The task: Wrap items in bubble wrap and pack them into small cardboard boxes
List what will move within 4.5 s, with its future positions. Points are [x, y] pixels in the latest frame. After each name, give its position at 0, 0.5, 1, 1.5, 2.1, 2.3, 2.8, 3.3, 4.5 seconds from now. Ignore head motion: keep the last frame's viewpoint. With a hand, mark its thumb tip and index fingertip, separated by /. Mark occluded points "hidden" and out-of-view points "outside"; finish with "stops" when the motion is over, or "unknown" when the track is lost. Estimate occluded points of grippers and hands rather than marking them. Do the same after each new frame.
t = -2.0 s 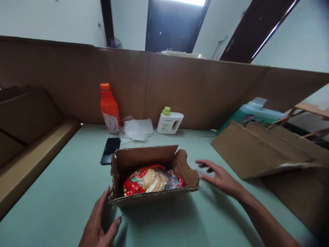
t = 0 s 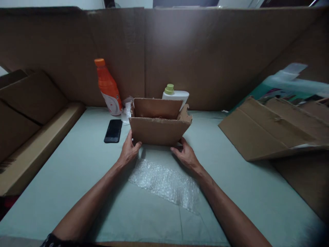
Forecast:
small cardboard box with red snack packet: [158, 125] [154, 127] [152, 126] [152, 126] [153, 126] [157, 129] [160, 130] [175, 141] [132, 147]
clear bubble wrap strip: [164, 183] [164, 183] [157, 180] [158, 177] [158, 181] stops
clear bubble wrap strip: [135, 107] [135, 107] [135, 107] [135, 107] [135, 107] [135, 107] [135, 107] [135, 107] [83, 188]
left hand: [141, 141]/[137, 127] [133, 151]/[128, 134] [125, 190]/[130, 177] [132, 174]/[135, 173] [137, 142]/[132, 123] [139, 146]/[135, 128] [131, 140]/[128, 122] [128, 131]/[134, 122] [89, 160]/[90, 162]
right hand: [172, 147]/[173, 135] [177, 146]/[180, 130] [178, 191]/[172, 177] [178, 187]/[173, 177] [169, 138]/[171, 129] [170, 141]/[172, 134] [179, 145]/[180, 136] [181, 152]/[184, 148] [165, 175]/[164, 160]

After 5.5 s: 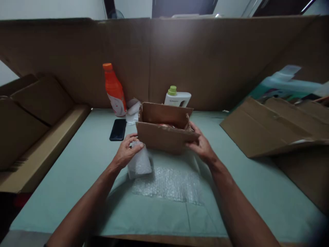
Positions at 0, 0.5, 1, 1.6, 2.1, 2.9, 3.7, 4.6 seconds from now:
small cardboard box with red snack packet: [164, 130] [156, 134] [157, 131] [161, 128] stops
clear bubble wrap strip: [139, 161] [138, 173] [137, 183] [137, 212] [158, 214] [177, 209] [165, 213] [159, 181]
left hand: [140, 144]/[137, 147] [139, 162]/[128, 170] [135, 178]/[128, 178] [124, 218]/[117, 209] [113, 198]/[115, 190] [135, 194]/[136, 184] [128, 201]/[129, 194] [138, 147]/[134, 131]
right hand: [179, 146]/[184, 124] [180, 166]/[187, 147] [167, 146]/[185, 131] [150, 194]/[144, 193] [205, 206]/[206, 206] [212, 197]/[218, 184] [206, 204]/[203, 193] [187, 160]/[192, 146]

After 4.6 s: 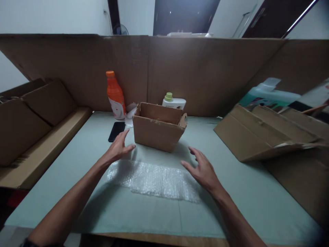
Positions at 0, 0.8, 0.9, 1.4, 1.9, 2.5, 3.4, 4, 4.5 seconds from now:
clear bubble wrap strip: [166, 192] [160, 183] [160, 186] [155, 235] [149, 241] outside [147, 215] [150, 203] [153, 197]
clear bubble wrap strip: [153, 178] [154, 177] [154, 178] [156, 214] [152, 211] [151, 211] [151, 193] [154, 193] [156, 193]
left hand: [134, 146]/[131, 130] [123, 168]/[123, 158] [121, 170]/[122, 165] [147, 158]/[153, 151] [145, 208]/[150, 193] [149, 215]/[154, 197] [143, 210]/[142, 183] [142, 215]/[147, 194] [146, 212]/[152, 197]
right hand: [180, 158]/[184, 146] [183, 177]/[183, 170] [184, 181]/[184, 178] outside/[177, 237] outside outside [171, 229]/[160, 218] [160, 211]/[154, 204] [161, 211]/[157, 201]

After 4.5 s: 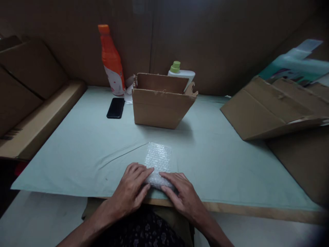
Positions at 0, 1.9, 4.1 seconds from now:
small cardboard box with red snack packet: [161, 102] [163, 140] [240, 170]
clear bubble wrap strip: [158, 167] [158, 108] [223, 140]
clear bubble wrap strip: [158, 165] [157, 108] [223, 140]
left hand: [148, 182]/[155, 169] [124, 146]/[134, 140] [208, 176]/[202, 151]
right hand: [163, 182]/[159, 173] [173, 112]/[171, 109] [253, 199]/[258, 191]

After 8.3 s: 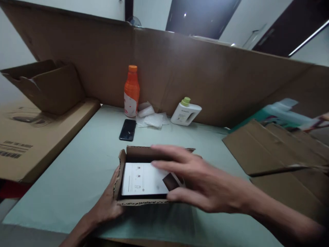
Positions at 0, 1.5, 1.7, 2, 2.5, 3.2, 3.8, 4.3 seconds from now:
small cardboard box with white carton: hidden [170, 147] [170, 145] [166, 144] [174, 144] [175, 128] stops
curled clear bubble wrap sheet: [146, 110] [149, 111] [165, 105] [178, 118] [204, 146] [198, 149] [194, 176] [181, 190]
right hand: [177, 190]/[159, 164] [153, 110]/[154, 110] [172, 110]/[172, 112] [211, 165]/[211, 169] [181, 165]/[180, 153] [199, 161]/[197, 157] [193, 192]/[186, 184] [189, 166]/[185, 164]

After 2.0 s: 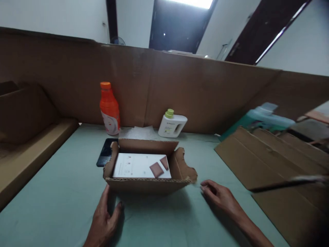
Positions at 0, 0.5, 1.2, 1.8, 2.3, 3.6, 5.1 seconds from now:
small cardboard box with white carton: [147, 169] [151, 174] [153, 150] stops
curled clear bubble wrap sheet: [160, 134] [191, 165] [186, 168] [178, 219] [166, 240] outside outside
left hand: [120, 201]/[111, 182] [124, 198]/[116, 180] [134, 212]/[134, 195] [150, 211]/[152, 193] outside [139, 231]/[146, 204] outside
right hand: [203, 188]/[204, 191] [168, 194]/[166, 176] [190, 182]/[187, 176] [184, 238]/[174, 224] [178, 192]/[174, 189] outside outside

